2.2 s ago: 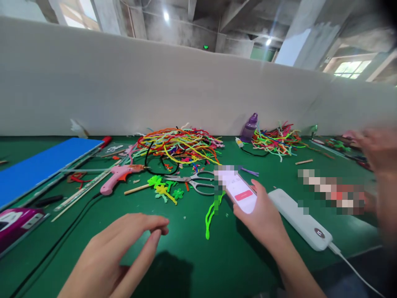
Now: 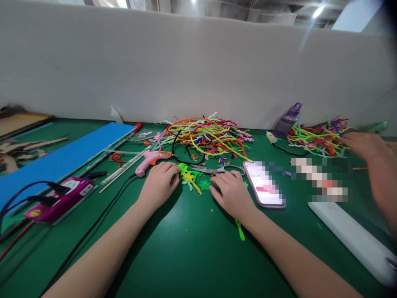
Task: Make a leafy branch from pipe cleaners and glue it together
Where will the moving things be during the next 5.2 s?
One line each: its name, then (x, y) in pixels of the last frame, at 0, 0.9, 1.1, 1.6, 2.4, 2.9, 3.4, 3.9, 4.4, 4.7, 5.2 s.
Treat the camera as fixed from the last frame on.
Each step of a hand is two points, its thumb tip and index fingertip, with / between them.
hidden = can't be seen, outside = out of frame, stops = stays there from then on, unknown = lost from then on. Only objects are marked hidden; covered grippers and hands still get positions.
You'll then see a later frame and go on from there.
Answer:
silver scissors: (211, 171) (211, 171) (211, 171) (211, 171) (215, 171) (212, 167) (220, 151) (218, 150) (213, 172) (209, 177) (208, 180)
yellow pipe cleaner leaf sprig: (194, 185) (193, 187) (194, 186) (192, 192) (182, 211) (180, 202) (174, 169) (164, 163) (170, 162) (178, 172) (184, 179)
left hand: (177, 176)/(182, 173) (184, 183)/(187, 185) (183, 184)/(187, 184) (181, 192)/(181, 197) (182, 214)/(177, 209) (173, 205)/(175, 208) (176, 174)/(171, 177) (170, 166)/(165, 164) (174, 168)/(172, 166) (183, 176)/(182, 174) (189, 184)/(188, 187)
right hand: (213, 185)/(212, 182) (207, 192)/(203, 183) (204, 194)/(202, 182) (212, 189)/(206, 181) (231, 178)/(225, 174) (223, 177)/(223, 166) (220, 166)/(222, 156) (213, 167)/(223, 152) (208, 193)/(218, 170) (205, 202)/(214, 176) (204, 206)/(212, 178)

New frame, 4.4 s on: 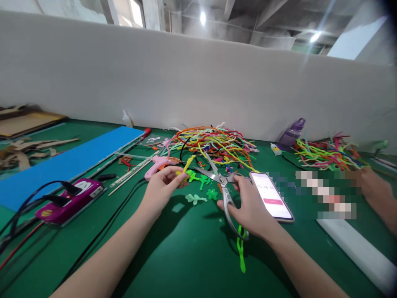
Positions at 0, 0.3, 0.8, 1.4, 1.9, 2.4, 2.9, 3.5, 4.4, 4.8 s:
silver scissors: (223, 180) (219, 186) (219, 188) (218, 189) (218, 188) (219, 192) (220, 194) (219, 192) (216, 193) (215, 192)
yellow pipe cleaner leaf sprig: (185, 169) (192, 179) (198, 187) (196, 187) (197, 188) (196, 189) (195, 188) (193, 188) (202, 189) (200, 190)
left hand: (189, 175)/(185, 173) (197, 183)/(194, 181) (203, 192)/(200, 194) (203, 193)/(198, 199) (203, 193)/(198, 195) (202, 193)/(197, 197) (202, 193)/(199, 194) (200, 193)/(198, 193) (194, 199)/(192, 201) (193, 200)/(195, 198)
right hand: (220, 202)/(229, 179) (217, 211)/(225, 184) (216, 215)/(223, 187) (216, 216)/(222, 188) (224, 203)/(223, 190) (218, 206)/(224, 197) (219, 206)/(228, 205) (218, 204)/(226, 199) (212, 209)/(227, 192) (212, 206)/(226, 190)

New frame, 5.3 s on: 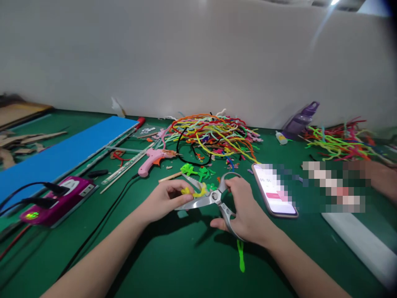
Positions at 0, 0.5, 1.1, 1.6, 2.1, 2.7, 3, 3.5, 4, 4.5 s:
silver scissors: (215, 197) (214, 196) (218, 193) (224, 185) (232, 174) (232, 171) (235, 169) (229, 172) (228, 177) (228, 179)
yellow pipe cleaner leaf sprig: (194, 193) (195, 191) (188, 189) (189, 185) (192, 204) (188, 214) stops
short wooden stick: (169, 177) (169, 177) (169, 177) (169, 177) (169, 177) (169, 177) (172, 176) (176, 175) (169, 169) (174, 166)
left hand: (195, 198)/(193, 198) (196, 196)/(196, 196) (195, 192)/(193, 196) (193, 189)/(191, 192) (196, 206)/(195, 207) (194, 202)/(194, 205) (189, 192)/(189, 194) (169, 178)/(167, 177) (163, 179)/(166, 175) (180, 184)/(183, 176)
right hand: (211, 223)/(222, 190) (209, 218)/(222, 196) (214, 207)/(229, 204) (213, 208)/(223, 190) (232, 186)/(242, 193) (235, 188)/(234, 188) (237, 184)/(239, 190) (232, 188)/(241, 199) (233, 190)/(245, 198) (235, 193)/(246, 195)

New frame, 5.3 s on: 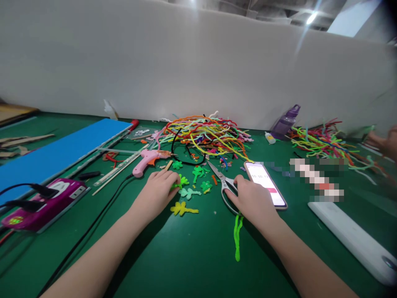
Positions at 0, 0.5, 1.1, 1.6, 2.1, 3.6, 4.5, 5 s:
long yellow pipe cleaner: hidden hidden hidden hidden (206, 136) (202, 178) (197, 185) (195, 182)
left hand: (178, 186)/(178, 186) (182, 184)/(183, 181) (205, 222)/(213, 194) (199, 204)/(201, 182) (197, 199)/(200, 180) (196, 201)/(191, 198) (185, 183)/(180, 195) (177, 172)/(176, 186)
right hand: (229, 189)/(238, 187) (227, 188)/(237, 188) (221, 180)/(217, 173) (210, 153)/(210, 151) (212, 141)/(211, 143) (212, 194)/(204, 190) (216, 187)/(211, 186) (214, 188)/(214, 191)

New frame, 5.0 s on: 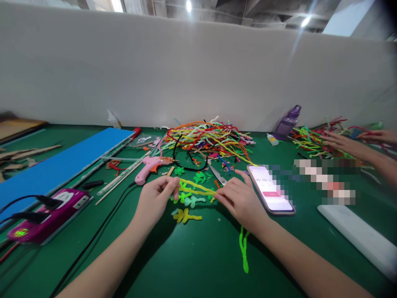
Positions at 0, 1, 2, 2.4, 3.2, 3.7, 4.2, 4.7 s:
long yellow pipe cleaner: (197, 188) (193, 188) (193, 179) (187, 190) (188, 189) (188, 189) (190, 191) (196, 200)
left hand: (179, 179)/(178, 193) (173, 174)/(171, 188) (174, 176)/(178, 175) (192, 195)/(195, 184) (183, 181)/(185, 182) (178, 178)/(180, 179) (181, 180)/(182, 183) (191, 194)/(192, 193)
right hand: (217, 194)/(217, 197) (217, 194)/(212, 195) (218, 187)/(219, 190) (211, 199)/(213, 205) (208, 204)/(213, 211) (208, 205)/(214, 213) (214, 195)/(208, 196) (207, 213)/(212, 227)

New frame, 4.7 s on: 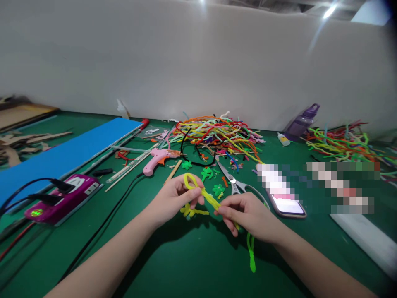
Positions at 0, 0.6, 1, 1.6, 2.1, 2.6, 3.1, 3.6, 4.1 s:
long yellow pipe cleaner: (206, 195) (210, 203) (209, 197) (204, 189) (205, 194) (204, 186) (207, 195) (208, 201) (208, 202)
left hand: (202, 189)/(202, 188) (201, 186)/(199, 187) (197, 181)/(200, 181) (191, 174)/(194, 177) (193, 175)/(195, 176) (194, 181)/(203, 172) (198, 181)/(204, 179) (194, 181)/(195, 176) (190, 179)/(191, 177)
right hand: (218, 210)/(222, 224) (216, 217)/(217, 229) (216, 211)/(221, 224) (219, 204)/(219, 213) (218, 209)/(215, 213) (217, 204)/(215, 214) (213, 210)/(217, 221) (213, 216)/(215, 226) (214, 217)/(214, 227)

